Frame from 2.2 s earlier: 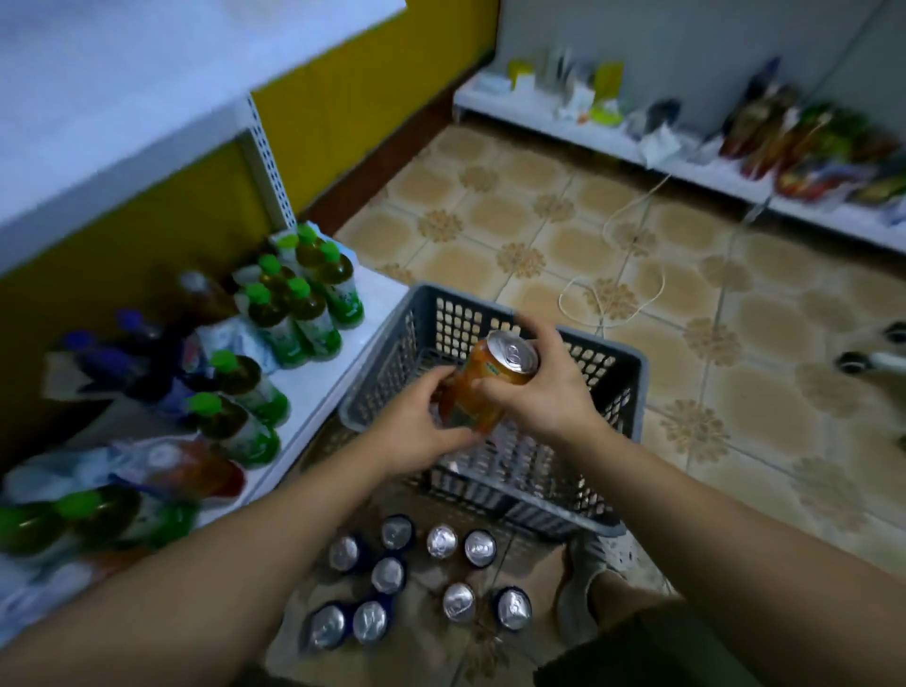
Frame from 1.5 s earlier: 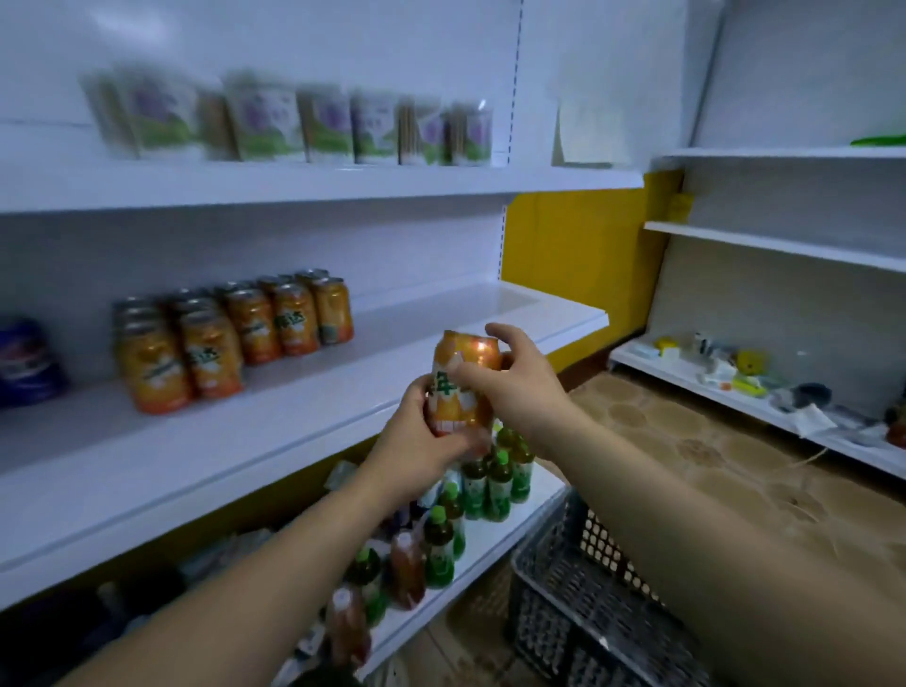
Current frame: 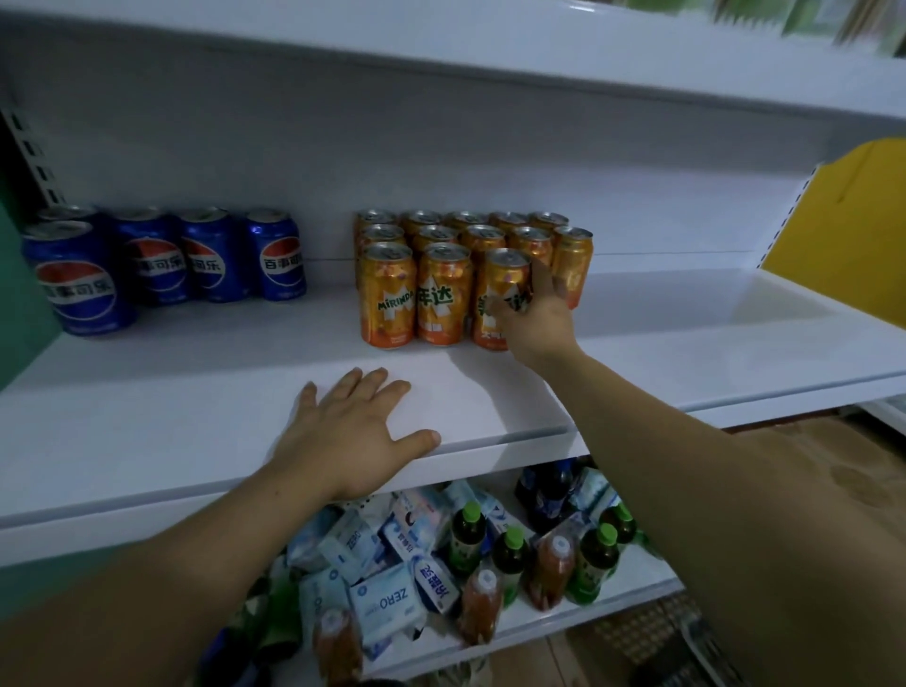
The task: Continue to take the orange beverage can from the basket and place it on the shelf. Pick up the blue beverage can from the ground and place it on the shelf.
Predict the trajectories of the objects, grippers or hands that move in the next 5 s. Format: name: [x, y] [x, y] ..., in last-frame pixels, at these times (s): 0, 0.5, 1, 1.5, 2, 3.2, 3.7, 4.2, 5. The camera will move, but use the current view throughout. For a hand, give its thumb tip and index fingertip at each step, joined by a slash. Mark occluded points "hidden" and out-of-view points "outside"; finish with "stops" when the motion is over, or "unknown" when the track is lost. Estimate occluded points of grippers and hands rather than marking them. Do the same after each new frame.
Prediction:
blue Pepsi can: hidden hidden hidden hidden hidden outside outside outside [260, 420]
left hand: [434, 426]/[406, 370] [433, 425]/[406, 369] [433, 425]/[406, 369] [439, 428]/[405, 377] outside/[782, 585] outside outside outside [251, 461]/[244, 409]
right hand: [493, 290]/[526, 249] [489, 293]/[526, 257] [482, 323]/[511, 295] [625, 404]/[658, 367] outside outside outside outside [261, 353]/[318, 313]

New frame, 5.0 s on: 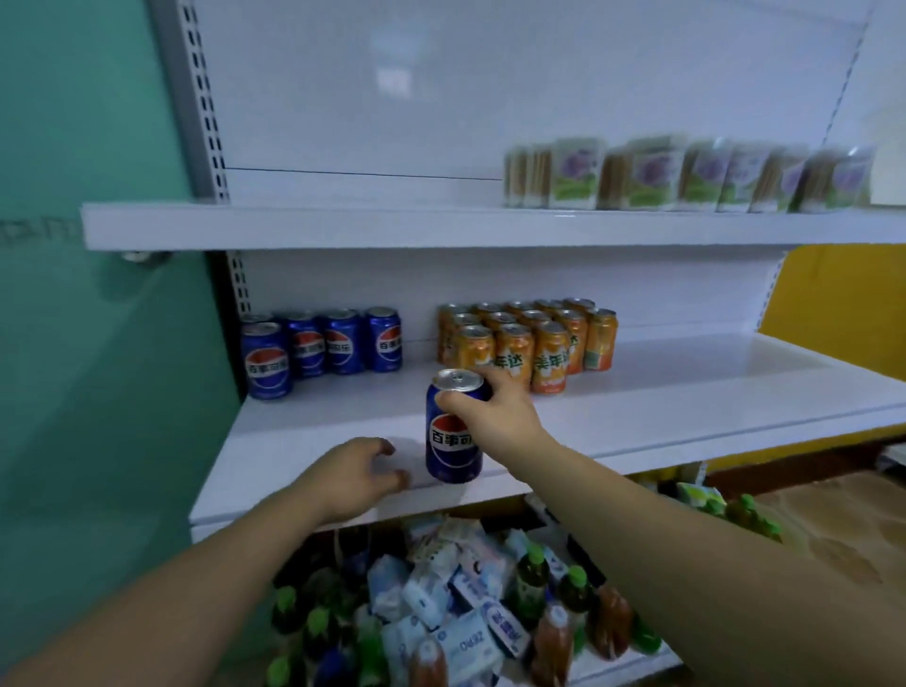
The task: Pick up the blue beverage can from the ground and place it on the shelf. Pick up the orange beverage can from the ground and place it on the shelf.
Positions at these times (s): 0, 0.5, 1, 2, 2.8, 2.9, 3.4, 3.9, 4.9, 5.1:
blue Pepsi can: [454, 425] [371, 401] [327, 370] [303, 359] stops
orange Mirinda can: outside outside outside outside outside outside outside outside [630, 456] [601, 422]
left hand: [413, 470]/[393, 442] [332, 462]/[312, 429] [334, 461]/[310, 428] [325, 462]/[302, 432] outside outside outside outside [637, 491]/[608, 445] [544, 457]/[517, 427]
right hand: [438, 392]/[458, 370] [356, 378]/[375, 358] [307, 353]/[337, 329] [363, 374]/[388, 358] outside outside outside outside [636, 409]/[651, 403] [593, 381]/[611, 376]

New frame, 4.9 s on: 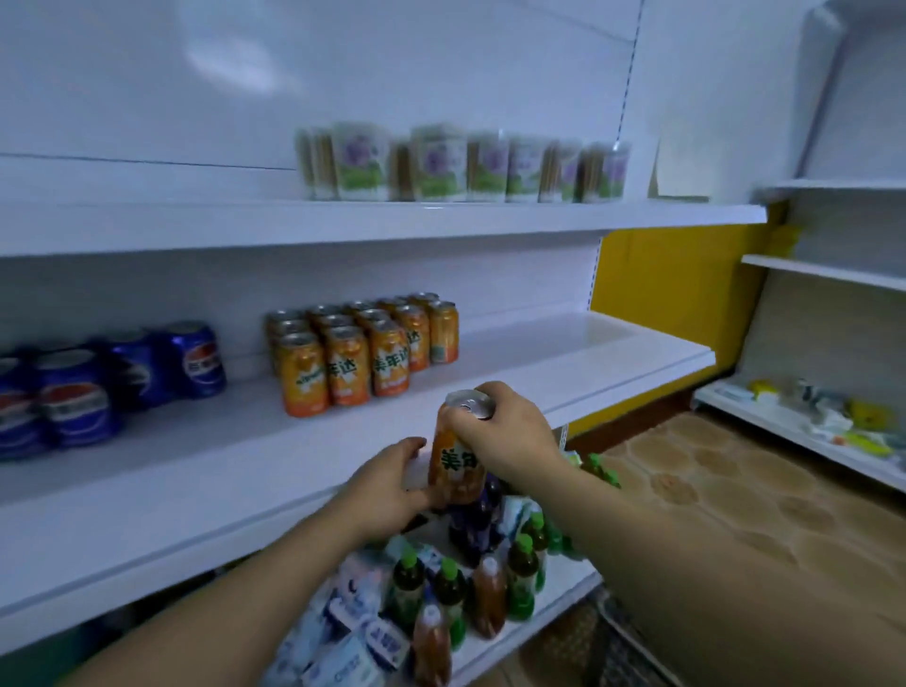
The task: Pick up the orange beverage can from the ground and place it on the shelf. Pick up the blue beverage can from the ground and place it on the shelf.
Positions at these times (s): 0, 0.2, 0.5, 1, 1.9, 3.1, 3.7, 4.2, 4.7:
orange Mirinda can: [460, 448] [425, 415] [422, 377] [426, 351] [420, 346] hidden hidden hidden [421, 347]
blue Pepsi can: outside outside outside outside outside outside outside outside [617, 582]
left hand: [459, 485]/[436, 440] [375, 465]/[352, 436] [372, 452]/[348, 421] [371, 453]/[348, 422] [371, 453]/[349, 420] outside outside outside [627, 647]/[611, 573]
right hand: [445, 403]/[467, 393] [408, 379]/[431, 370] [407, 350]/[430, 338] [414, 344]/[440, 322] [392, 350]/[434, 322] [708, 660]/[730, 643] outside outside [614, 566]/[629, 536]

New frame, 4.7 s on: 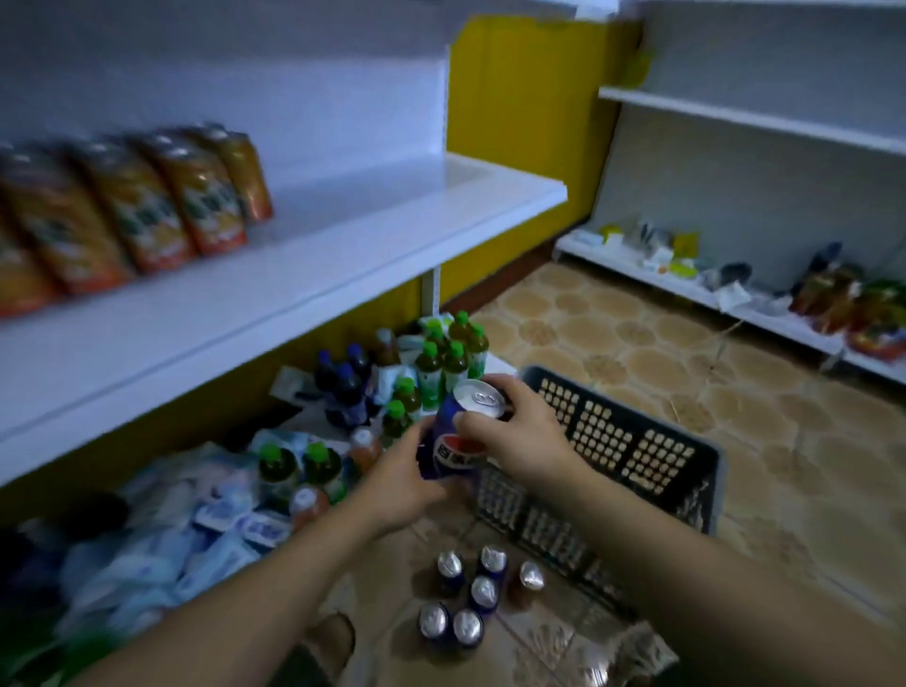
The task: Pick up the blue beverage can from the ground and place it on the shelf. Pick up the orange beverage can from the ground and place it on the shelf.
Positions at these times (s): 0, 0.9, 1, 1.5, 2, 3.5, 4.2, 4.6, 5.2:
blue Pepsi can: [462, 428] outside outside outside outside hidden hidden hidden hidden
orange Mirinda can: [527, 582] [527, 582] [527, 582] [527, 582] [527, 582] [527, 582] [522, 569] [513, 555] [410, 398]
left hand: [472, 484]/[458, 420] outside outside outside outside [468, 572]/[454, 538] [493, 578]/[487, 558] [501, 574]/[495, 546] [426, 448]/[400, 386]
right hand: [453, 415]/[471, 381] outside outside outside outside [515, 489]/[542, 464] [515, 580]/[533, 548] [502, 553]/[521, 538] [394, 378]/[414, 347]

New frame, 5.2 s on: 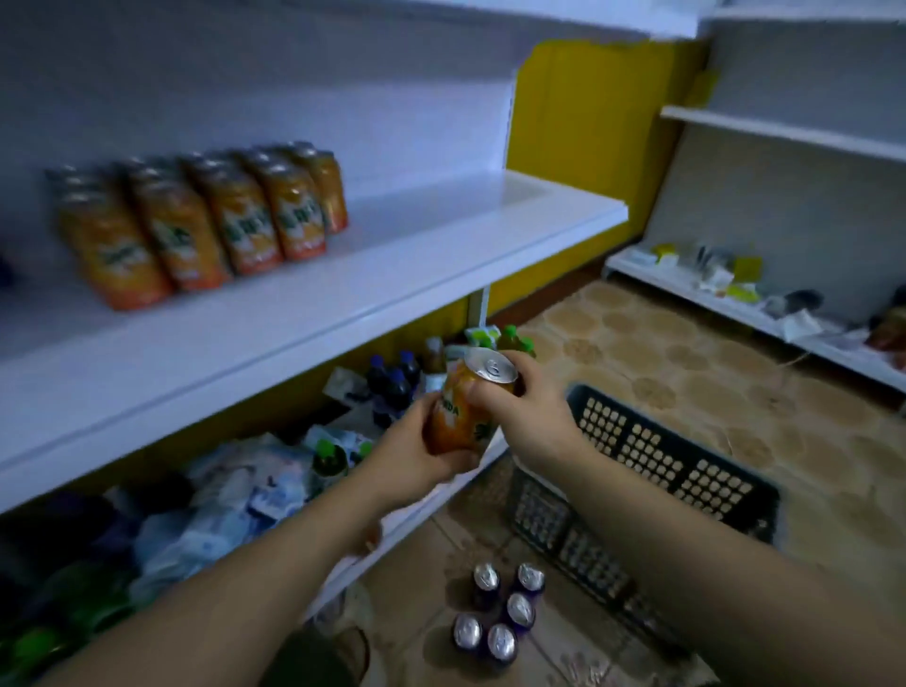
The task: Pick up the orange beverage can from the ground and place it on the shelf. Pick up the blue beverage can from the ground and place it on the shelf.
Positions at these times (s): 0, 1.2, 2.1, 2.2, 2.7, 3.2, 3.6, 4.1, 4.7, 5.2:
orange Mirinda can: [471, 404] [316, 212] [322, 188] stops
blue Pepsi can: [517, 613] [517, 613] [517, 613] [517, 613] [517, 613] [517, 613] [517, 613] [508, 596] [499, 505] [285, 396]
left hand: [482, 453]/[458, 390] [209, 334]/[167, 300] [209, 336]/[168, 301] [211, 334]/[169, 301] [413, 378]/[397, 327] [528, 574]/[498, 551] [506, 590]/[496, 576] [482, 619]/[471, 591] [503, 551]/[494, 496] [321, 458]/[302, 384]
right hand: [458, 382]/[476, 354] [296, 179]/[331, 173] [301, 161]/[344, 142] [302, 161]/[355, 150] [430, 273]/[463, 238] [563, 498]/[579, 468] [534, 570]/[544, 551] [512, 609]/[498, 581] [495, 507]/[507, 474] [279, 323]/[293, 305]

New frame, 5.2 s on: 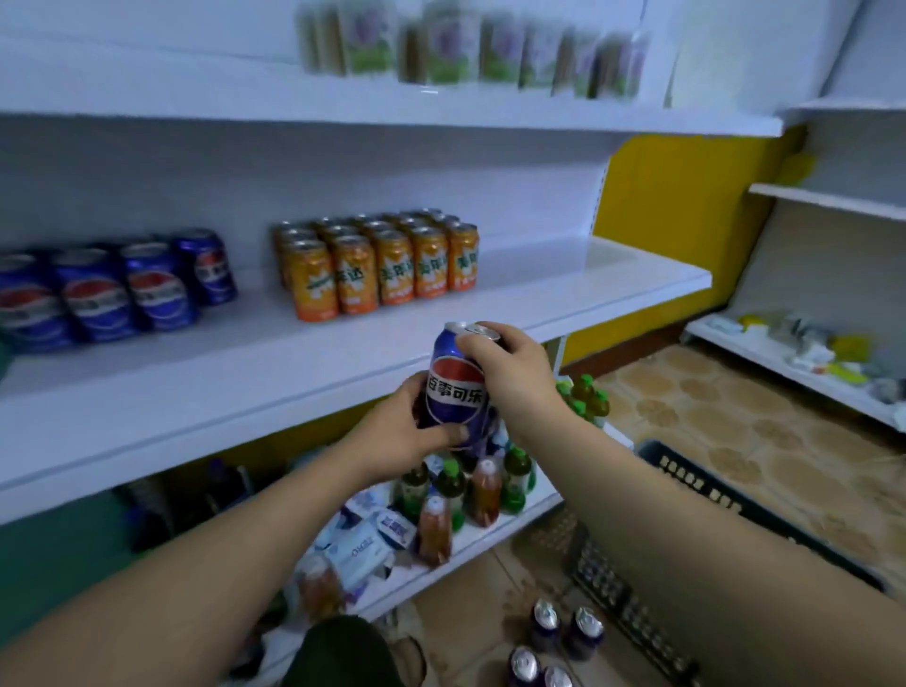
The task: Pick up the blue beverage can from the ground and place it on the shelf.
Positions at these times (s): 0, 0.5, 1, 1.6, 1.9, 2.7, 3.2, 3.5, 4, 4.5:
blue Pepsi can: [459, 385] [238, 332] [207, 293] [196, 274] [196, 273] [204, 281] hidden hidden hidden hidden
blue Pepsi can: [583, 632] [583, 632] [583, 632] [583, 632] [583, 632] [583, 632] [583, 632] [583, 632] [579, 611] [577, 481]
left hand: [467, 437]/[456, 385] [152, 411]/[131, 389] [154, 400]/[129, 369] [150, 402]/[128, 369] [150, 401]/[126, 370] [520, 496]/[503, 448] [587, 618]/[574, 599] [567, 615]/[559, 590] [557, 620]/[550, 592] [584, 527]/[574, 474]
right hand: [458, 339]/[463, 329] [219, 292]/[249, 272] [200, 266]/[212, 255] [183, 251]/[211, 245] [180, 261]/[214, 251] [547, 436]/[564, 402] [632, 575]/[644, 559] [594, 616]/[606, 598] [570, 606]/[584, 589] [584, 464]/[596, 442]

